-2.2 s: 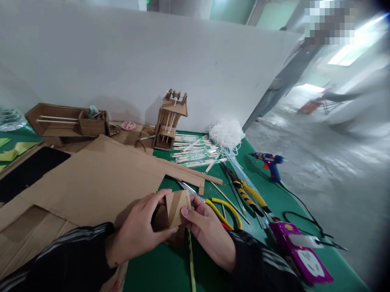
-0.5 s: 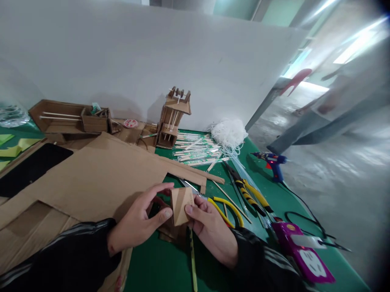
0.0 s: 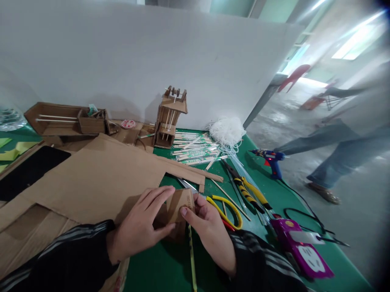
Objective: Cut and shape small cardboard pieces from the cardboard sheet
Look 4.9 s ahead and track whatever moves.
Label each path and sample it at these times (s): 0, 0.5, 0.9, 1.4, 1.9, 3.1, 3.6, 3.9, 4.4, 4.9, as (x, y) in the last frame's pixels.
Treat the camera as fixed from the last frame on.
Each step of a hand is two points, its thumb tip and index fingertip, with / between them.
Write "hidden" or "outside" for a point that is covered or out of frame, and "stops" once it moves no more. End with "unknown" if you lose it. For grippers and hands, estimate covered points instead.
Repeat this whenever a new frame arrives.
stack of small cardboard pieces with tape stripe: (179, 207) (178, 207) (177, 207) (176, 208) (175, 208) (169, 179) (163, 168) (160, 168) (157, 168) (155, 168)
scissors with red and yellow handles: (207, 200) (207, 200) (207, 200) (207, 200) (207, 200) (213, 199) (230, 225) (220, 223) (196, 217) (188, 216)
large cardboard sheet: (101, 181) (101, 181) (101, 181) (101, 181) (101, 181) (101, 181) (91, 186) (88, 188) (77, 187) (77, 187)
left hand: (171, 220)/(173, 189) (170, 219)/(173, 193) (167, 215)/(172, 192) (163, 214)/(175, 189) (164, 215)/(173, 189) (161, 188)/(167, 160) (156, 177)/(159, 152) (149, 176)/(154, 155) (150, 180)/(151, 152) (149, 180)/(149, 153)
right hand: (180, 205)/(180, 197) (179, 206)/(178, 200) (180, 203)/(175, 197) (176, 208)/(170, 198) (180, 206)/(170, 201) (225, 219)/(222, 211) (242, 244)/(236, 233) unknown

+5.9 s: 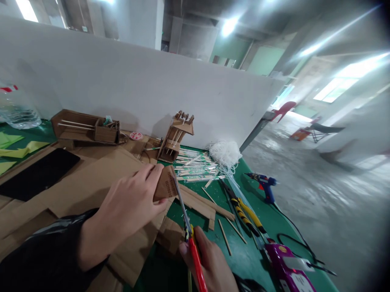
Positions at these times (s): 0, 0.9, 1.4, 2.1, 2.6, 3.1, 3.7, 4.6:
stack of small cardboard pieces with tape stripe: (166, 184) (170, 189) (171, 189) (172, 192) (174, 195) (176, 198) stops
scissors with red and yellow handles: (189, 230) (188, 230) (188, 231) (188, 229) (189, 227) (190, 227) (190, 227) (198, 225)
left hand: (159, 191)/(162, 168) (164, 197)/(166, 171) (161, 198)/(166, 172) (161, 199)/(167, 174) (163, 203)/(170, 177) (162, 206)/(171, 178) stops
right hand: (178, 239)/(189, 251) (181, 234)/(183, 244) (180, 234)/(182, 244) (179, 231)/(181, 241) (181, 228)/(183, 238) unknown

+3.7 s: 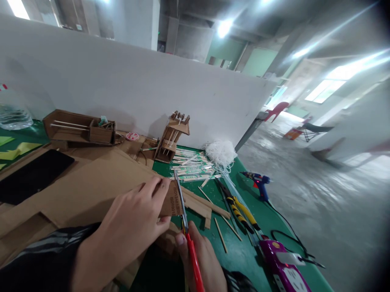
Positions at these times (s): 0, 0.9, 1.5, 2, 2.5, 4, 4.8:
stack of small cardboard pieces with tape stripe: (172, 199) (170, 198) (176, 198) (178, 222) (178, 227) (151, 189) (146, 186)
scissors with red and yellow handles: (185, 226) (193, 224) (192, 227) (189, 231) stops
thin cardboard sliver: hidden (189, 178) (189, 178) (189, 178) (189, 178) (188, 182) (177, 203)
left hand: (158, 208)/(169, 179) (160, 207)/(166, 179) (173, 218)/(180, 176) (174, 241)/(194, 209) (179, 239)/(196, 220) (158, 197)/(158, 175) (175, 200)/(177, 199)
right hand: (176, 230)/(177, 238) (184, 227)/(190, 242) (199, 241)/(197, 232) (174, 257)/(179, 196) (174, 243)/(171, 205) (184, 177)/(187, 183) (179, 213)/(178, 212)

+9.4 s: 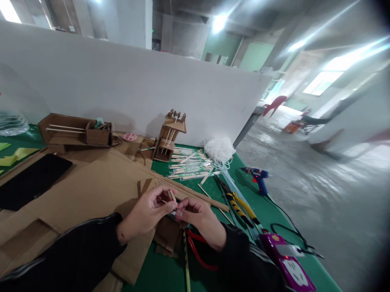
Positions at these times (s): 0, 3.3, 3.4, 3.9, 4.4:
stack of small cardboard pieces with tape stripe: (144, 186) (144, 186) (144, 186) (149, 193) (149, 200)
scissors with red and yellow handles: (188, 228) (191, 222) (191, 222) (205, 211) (210, 211)
thin cardboard sliver: (174, 198) (140, 154) hidden hidden hidden
left hand: (176, 202)/(176, 194) (141, 158)/(139, 149) (151, 191)/(156, 170) (152, 198)/(162, 181) (153, 209)/(163, 193)
right hand: (175, 211)/(178, 212) (194, 233)/(190, 211) (191, 237)/(190, 213) (201, 214)/(204, 213) (163, 261)/(167, 219)

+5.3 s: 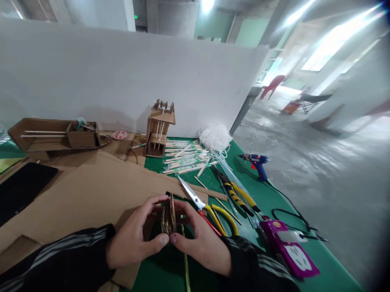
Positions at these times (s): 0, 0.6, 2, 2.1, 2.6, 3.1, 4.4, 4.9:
stack of small cardboard pieces with tape stripe: (165, 217) (162, 217) (172, 241) (173, 243) (173, 245) (166, 236) (173, 238) (173, 238)
pile of small plain cardboard pieces: (172, 214) (169, 217) (178, 240) (179, 241) (178, 243) (172, 235) (178, 236) (178, 236)
left hand: (167, 236)/(167, 198) (167, 234)/(167, 198) (166, 256)/(180, 218) (169, 256)/(182, 222) (169, 250)/(181, 226) (171, 247)/(173, 207) (184, 242)/(187, 221) (185, 242)/(185, 220)
right hand: (170, 237)/(168, 203) (164, 246)/(167, 208) (169, 262)/(160, 220) (171, 262)/(160, 222) (168, 264)/(158, 220) (177, 250)/(160, 219) (165, 278)/(164, 220) (165, 279)/(163, 217)

